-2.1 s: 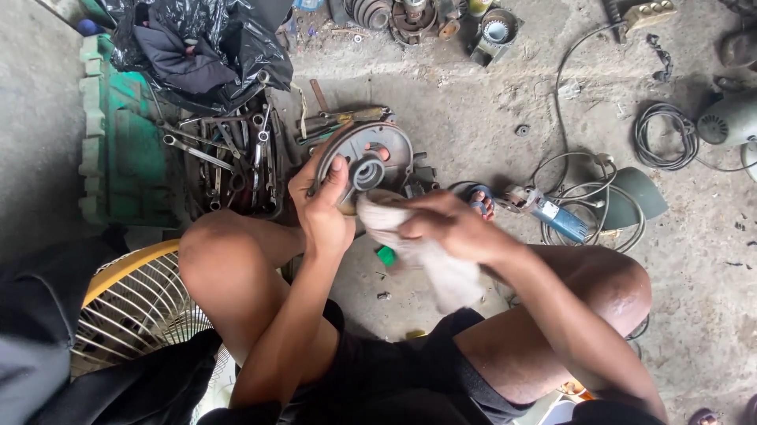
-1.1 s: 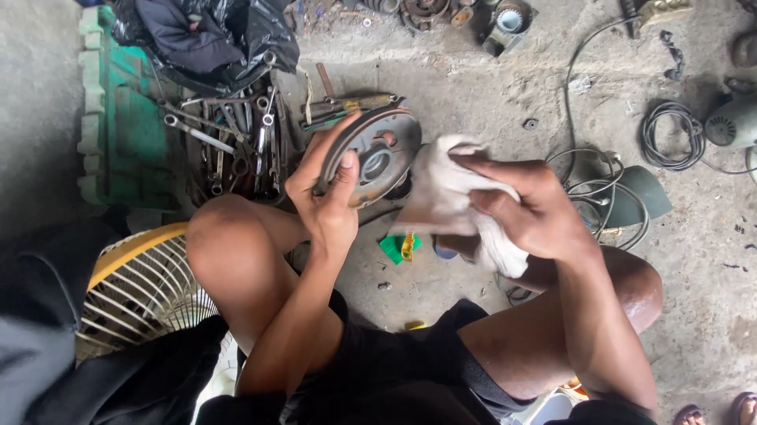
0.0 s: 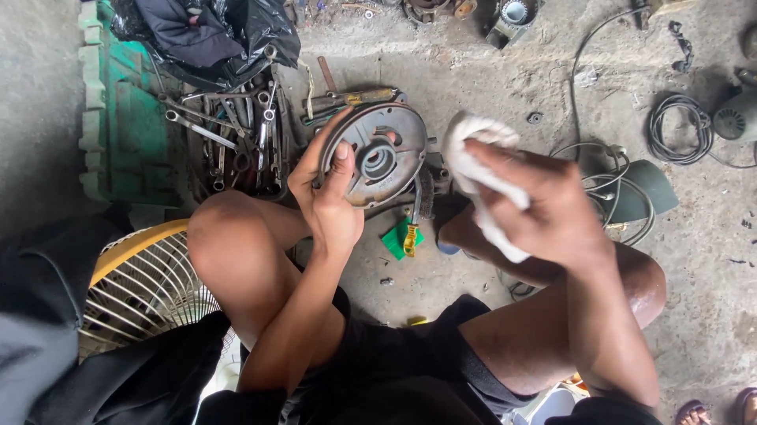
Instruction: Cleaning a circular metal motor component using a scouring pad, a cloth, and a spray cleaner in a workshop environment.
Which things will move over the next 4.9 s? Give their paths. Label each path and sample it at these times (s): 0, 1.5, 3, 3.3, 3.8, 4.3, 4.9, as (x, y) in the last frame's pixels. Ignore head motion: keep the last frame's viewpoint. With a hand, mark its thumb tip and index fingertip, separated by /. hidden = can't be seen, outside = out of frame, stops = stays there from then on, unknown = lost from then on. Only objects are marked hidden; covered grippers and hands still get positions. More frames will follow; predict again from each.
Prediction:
round metal motor end cover: (375, 156) (392, 159) (369, 159) (381, 157) (397, 163) (397, 157) (382, 161)
white cloth: (485, 175) (469, 192) (458, 158) (425, 179) (423, 261) (401, 198) (432, 180)
left hand: (354, 143)/(354, 113) (310, 155)/(383, 128) (343, 201)/(343, 112) (373, 209)/(374, 123) (354, 188)/(372, 124) (366, 177)/(377, 124) (347, 168)/(368, 105)
right hand: (486, 191)/(458, 152) (457, 154)/(450, 132) (460, 182)/(441, 162) (414, 207)/(384, 186) (420, 228)/(384, 208) (400, 237)/(386, 191) (428, 209)/(397, 196)

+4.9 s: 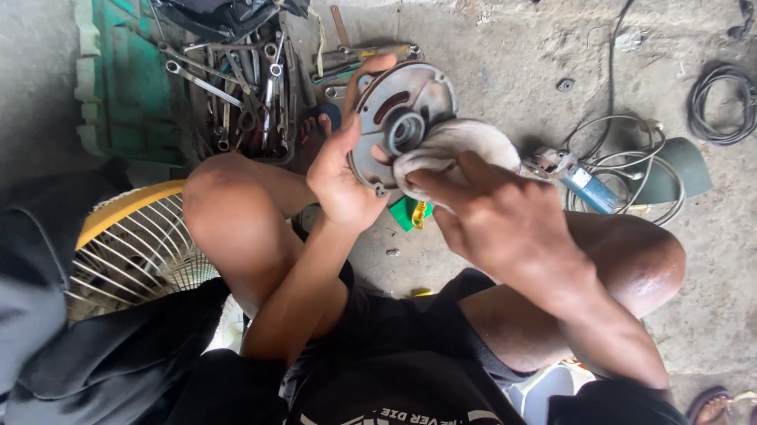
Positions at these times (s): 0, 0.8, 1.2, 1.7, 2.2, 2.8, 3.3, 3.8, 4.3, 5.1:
round metal motor end cover: (402, 128) (396, 131) (396, 133) (403, 137) (410, 129) (404, 143) (399, 138) (397, 135) (371, 120) (371, 134)
white cloth: (455, 153) (454, 146) (515, 123) (449, 230) (410, 184) (508, 92) (426, 193) (442, 181) (468, 201) (419, 220)
yellow-handled wire brush: (420, 210) (420, 210) (420, 210) (420, 210) (420, 210) (420, 210) (420, 210) (420, 210) (420, 210) (434, 186)
left hand: (363, 132)/(391, 60) (353, 124)/(381, 71) (348, 143)/(372, 76) (351, 158)/(379, 89) (360, 143)/(387, 83) (360, 149)/(386, 87) (361, 167)/(388, 97) (363, 162)/(380, 91) (283, 96)/(341, 59) (379, 175)/(367, 192)
right hand: (447, 185)/(414, 169) (441, 187)/(408, 167) (495, 168)/(473, 123) (440, 224)/(403, 197) (422, 236)/(373, 203) (471, 159)/(443, 116) (428, 227)/(392, 189) (431, 219)/(402, 186) (431, 194)/(418, 176) (420, 203)/(437, 205)

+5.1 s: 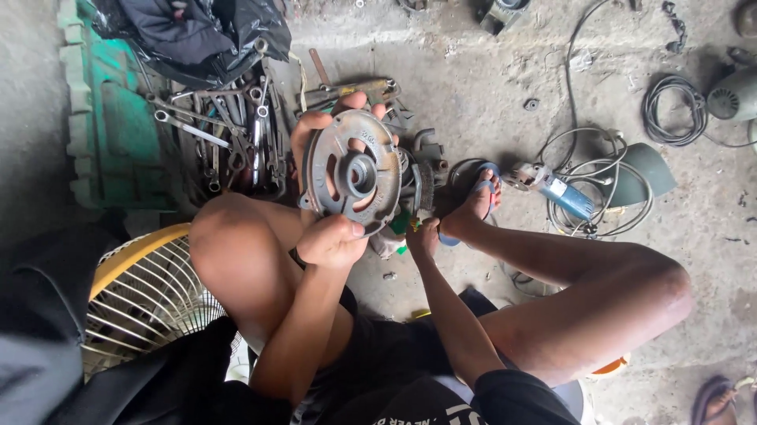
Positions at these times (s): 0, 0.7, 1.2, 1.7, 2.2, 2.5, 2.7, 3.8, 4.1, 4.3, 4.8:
round metal motor end cover: (352, 172) (344, 170) (350, 171) (381, 197) (391, 197) (391, 195) (387, 193) (392, 188) (393, 183) (379, 186) (382, 181)
green scouring pad: (401, 228) (395, 237) (472, 180) (435, 209) (443, 203) (442, 192) (433, 211) (448, 185) (448, 187) (484, 168) (446, 181)
yellow-handled wire brush: (419, 210) (438, 228) stops
left hand: (364, 209)/(354, 227) (338, 208)/(305, 102) (341, 228)/(331, 114) (401, 248)/(383, 153) (407, 255)/(401, 161) (406, 250)/(400, 164) (405, 247)/(397, 165) (394, 252)/(396, 152) (388, 250)/(392, 145) (361, 245)/(363, 132) (373, 205)/(377, 137)
right hand: (410, 221)/(426, 221) (394, 245)/(410, 221) (477, 185)/(463, 160) (408, 197)/(428, 193) (411, 190)/(431, 192) (417, 185)/(436, 190) (405, 201)/(424, 203) (414, 185)/(429, 181) (418, 189)/(431, 184) (465, 156)/(489, 156) (459, 177)/(475, 160)

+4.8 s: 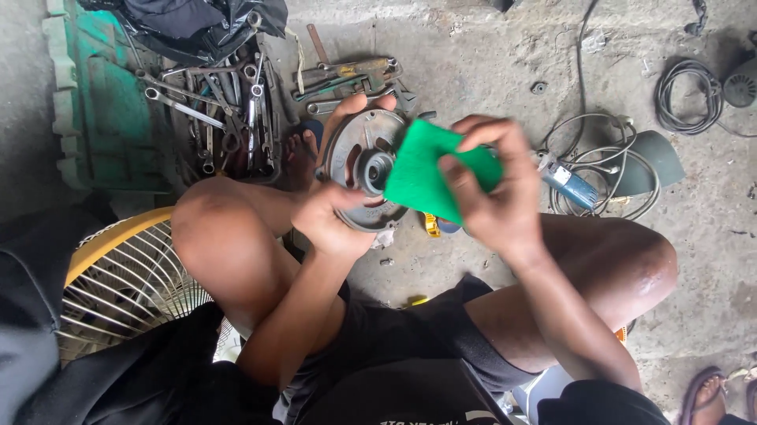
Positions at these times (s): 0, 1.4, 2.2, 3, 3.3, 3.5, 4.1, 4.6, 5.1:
round metal motor end cover: (370, 170) (361, 182) (380, 186) (369, 167) (377, 171) (371, 168) (377, 164) (370, 170) (366, 170)
green scouring pad: (438, 171) (403, 170) (429, 165) (442, 214) (359, 237) (395, 230) (419, 218) (392, 234) (392, 207)
left hand: (361, 195)/(366, 124) (348, 157)/(370, 105) (362, 205)/(388, 111) (342, 190)/(361, 98) (308, 128)/(372, 110) (301, 118)/(361, 106) (311, 115)/(374, 98) (324, 123)/(374, 95) (320, 142)/(374, 87)
right hand: (451, 167)/(467, 149) (412, 180)/(401, 179) (438, 192)/(411, 161) (447, 228)/(417, 200) (384, 252)/(354, 217) (416, 244)/(384, 219) (447, 238)/(409, 204) (440, 257)/(378, 214) (413, 225)/(396, 186)

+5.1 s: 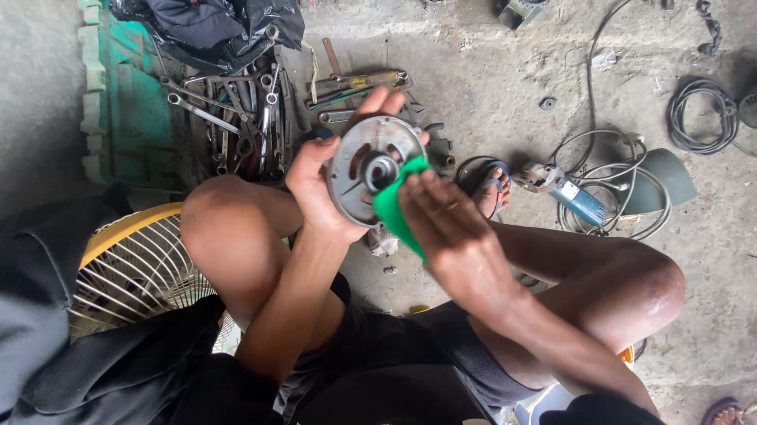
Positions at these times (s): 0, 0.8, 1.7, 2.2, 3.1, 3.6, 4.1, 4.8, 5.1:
round metal motor end cover: (377, 170) (403, 192) (407, 202) (386, 181) (385, 175) (396, 204) (381, 192) (379, 178) (396, 182)
green scouring pad: (401, 207) (387, 226) (408, 186) (419, 193) (404, 203) (423, 212) (481, 166) (409, 199) (423, 217)
left hand: (334, 141)/(388, 91) (361, 151)/(419, 119) (366, 145)/(423, 120) (354, 161)/(385, 106) (337, 169)/(376, 101) (378, 183)/(429, 141) (341, 154)/(404, 120) (359, 172)/(385, 113) (402, 218)/(418, 135)
right hand: (421, 226)/(406, 187) (400, 253)/(377, 220) (420, 222)/(404, 186) (430, 229)/(409, 184) (405, 224)/(388, 180) (441, 239)/(401, 210) (454, 169)/(460, 160) (409, 219)/(393, 170) (441, 246)/(418, 237)

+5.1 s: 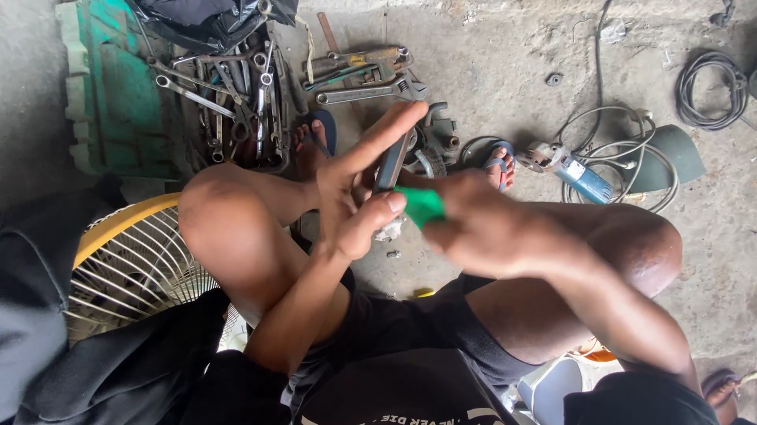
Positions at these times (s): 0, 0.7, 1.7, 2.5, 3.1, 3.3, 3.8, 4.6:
round metal motor end cover: (392, 169) (369, 172) (380, 168) (386, 176) (377, 172) (384, 168) (381, 189) (384, 178)
green scouring pad: (422, 205) (492, 167) (430, 175) (406, 189) (410, 185) (414, 191) (414, 203) (452, 170)
left hand: (399, 209)/(415, 116) (304, 152)/(361, 81) (310, 131)/(379, 80) (328, 133)/(392, 91) (301, 129)/(384, 84) (324, 149)/(385, 86) (342, 138)/(422, 116) (318, 104)/(416, 90)
right hand: (442, 236)/(417, 227) (521, 189)/(511, 184) (441, 192)/(421, 149) (445, 209)/(397, 174) (421, 212)/(392, 168) (415, 227)/(395, 166) (424, 220)/(386, 197) (469, 206)/(428, 172)

